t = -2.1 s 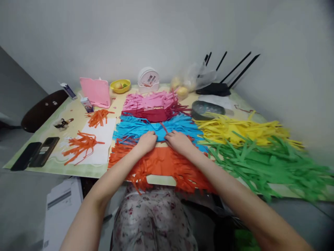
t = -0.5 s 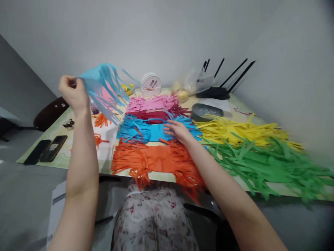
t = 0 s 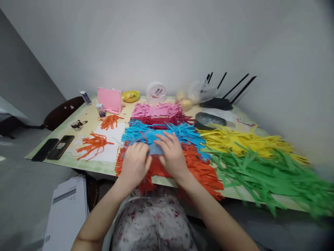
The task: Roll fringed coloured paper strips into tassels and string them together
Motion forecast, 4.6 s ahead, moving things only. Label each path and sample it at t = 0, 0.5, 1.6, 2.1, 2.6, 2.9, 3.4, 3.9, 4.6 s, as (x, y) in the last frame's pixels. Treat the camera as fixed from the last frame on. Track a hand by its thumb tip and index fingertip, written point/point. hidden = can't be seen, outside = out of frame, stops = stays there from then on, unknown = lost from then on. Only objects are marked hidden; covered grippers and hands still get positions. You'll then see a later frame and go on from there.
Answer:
blue fringed paper sheet: (154, 148) (162, 148) (160, 151) (163, 153) (165, 150) (168, 150) (166, 152) (164, 151) (161, 150)
left hand: (146, 152)/(149, 152) (147, 141)/(148, 140) (136, 149)/(150, 152) (160, 156)/(152, 156) (159, 157)/(148, 150) (163, 157)/(151, 153) (159, 154)/(146, 153) (152, 149)/(155, 147) (150, 149)/(146, 154)
right hand: (160, 151)/(152, 141) (181, 145)/(173, 140) (169, 149)/(167, 144) (169, 151)/(169, 152) (172, 153)/(183, 151) (174, 153)/(186, 151) (174, 154)/(182, 153) (177, 151)/(175, 149) (177, 150)/(178, 154)

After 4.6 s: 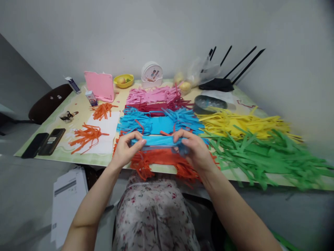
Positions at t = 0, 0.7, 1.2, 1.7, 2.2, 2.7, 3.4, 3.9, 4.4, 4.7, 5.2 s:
blue fringed paper sheet: (159, 141) (158, 142) (160, 145) (161, 145) (158, 152) (160, 153) (163, 138) (145, 124) (152, 125) (152, 131) (153, 133)
left hand: (146, 141)/(142, 146) (148, 143)/(147, 142) (149, 145)/(148, 141) (150, 145)/(153, 145) (149, 151)/(152, 153) (149, 151)/(154, 153) (155, 138)/(158, 133) (138, 116)/(141, 116) (152, 120)/(155, 120) (150, 123)/(151, 124) (154, 126)/(155, 126)
right hand: (176, 140)/(177, 144) (174, 144)/(171, 144) (173, 145)/(169, 140) (174, 146)/(171, 144) (178, 154)/(171, 158) (168, 154)/(159, 150) (158, 138)/(155, 137) (196, 99)/(198, 98) (195, 108)/(198, 105) (196, 107)/(199, 105) (208, 99)/(206, 100)

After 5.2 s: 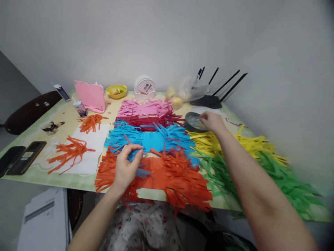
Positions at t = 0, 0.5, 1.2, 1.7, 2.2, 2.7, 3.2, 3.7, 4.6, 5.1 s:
blue fringed paper sheet: (138, 163) (138, 176) (129, 189) (130, 195) (128, 189) (58, 156) (83, 124) (89, 125) stops
blue fringed paper sheet: (152, 141) (152, 141) (152, 141) (152, 141) (152, 141) (152, 141) (152, 141) (154, 140) (153, 140) (137, 120)
left hand: (141, 150)/(143, 150) (143, 166)/(145, 166) (140, 178)/(138, 181) (141, 182)/(138, 180) (139, 179)/(138, 177) (48, 142)/(49, 134) (100, 120)/(102, 120) (141, 142)/(145, 141) (146, 143)/(147, 143) (117, 117)/(118, 116)
right hand: (199, 119)/(197, 118) (148, 169)/(146, 164) (141, 174)/(142, 176) (141, 178)/(140, 178) (146, 173)/(147, 179) (143, 170)/(142, 161) (161, 150)/(160, 149) (159, 150)/(157, 150) (157, 143)/(157, 145) (152, 139)/(149, 130)

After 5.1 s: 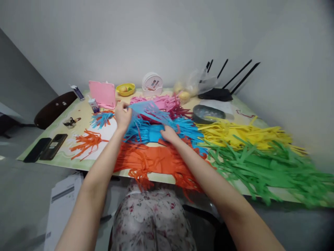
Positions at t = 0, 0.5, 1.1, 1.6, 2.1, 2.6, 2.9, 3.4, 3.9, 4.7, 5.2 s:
blue fringed paper sheet: (146, 112) (123, 126) (152, 144) (159, 148) (158, 152) (152, 155) (157, 155) (159, 155) (160, 157) stops
left hand: (128, 109)/(129, 108) (121, 124)/(121, 124) (138, 144)/(141, 143) (138, 144)/(146, 140) (130, 153)/(146, 152) (142, 160)/(149, 150) (155, 160)/(152, 155) (154, 161)/(146, 153) (155, 154)/(147, 153) (153, 156)/(146, 156) (147, 154)/(149, 155)
right hand: (161, 130)/(157, 122) (152, 138)/(154, 125) (169, 146)/(156, 139) (182, 147)/(168, 140) (185, 162)/(169, 152) (162, 154)/(163, 156) (165, 155)/(167, 157) (168, 154)/(170, 156) (166, 155)/(174, 156) (171, 157)/(175, 160) (176, 158)/(171, 157)

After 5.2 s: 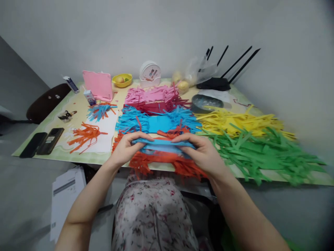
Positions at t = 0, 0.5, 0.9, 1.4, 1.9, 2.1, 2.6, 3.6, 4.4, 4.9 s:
blue fringed paper sheet: (162, 146) (160, 145) (160, 146) (160, 147) (160, 148) (161, 149) (158, 147) (158, 148) (158, 156) (154, 159)
left hand: (148, 142)/(150, 144) (149, 146)/(144, 150) (150, 148)/(147, 148) (146, 146)/(149, 149) (150, 152)/(149, 147) (147, 150)/(151, 150) (142, 146)/(143, 148) (150, 148)/(155, 146) (154, 159)/(158, 156) (145, 157)/(155, 158)
right hand: (177, 145)/(172, 145) (175, 145)/(173, 150) (171, 146)/(170, 146) (174, 150)/(169, 150) (171, 149)/(166, 143) (172, 150)/(165, 146) (172, 149)/(165, 147) (169, 149)/(163, 147) (172, 158)/(161, 164) (156, 159)/(153, 162)

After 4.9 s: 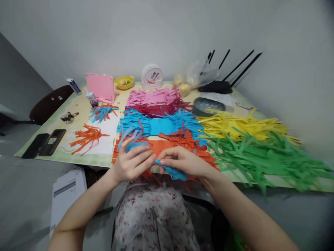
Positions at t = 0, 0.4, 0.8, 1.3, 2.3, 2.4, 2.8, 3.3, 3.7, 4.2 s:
blue fringed paper sheet: (157, 162) (154, 156) (149, 134) (144, 138) (147, 142) (147, 142) (150, 134) (149, 148) (147, 157) (152, 163)
left hand: (148, 160)/(157, 161) (147, 147)/(153, 146) (140, 127)/(144, 128) (143, 122)/(142, 124) (149, 125)/(149, 128) (150, 125)/(149, 128) (157, 126)/(158, 128) (154, 141)/(156, 144) (152, 148)/(154, 151) (154, 152)/(154, 154)
right hand: (159, 162)/(156, 165) (152, 152)/(150, 153) (167, 120)/(163, 119) (192, 106)/(195, 103) unknown

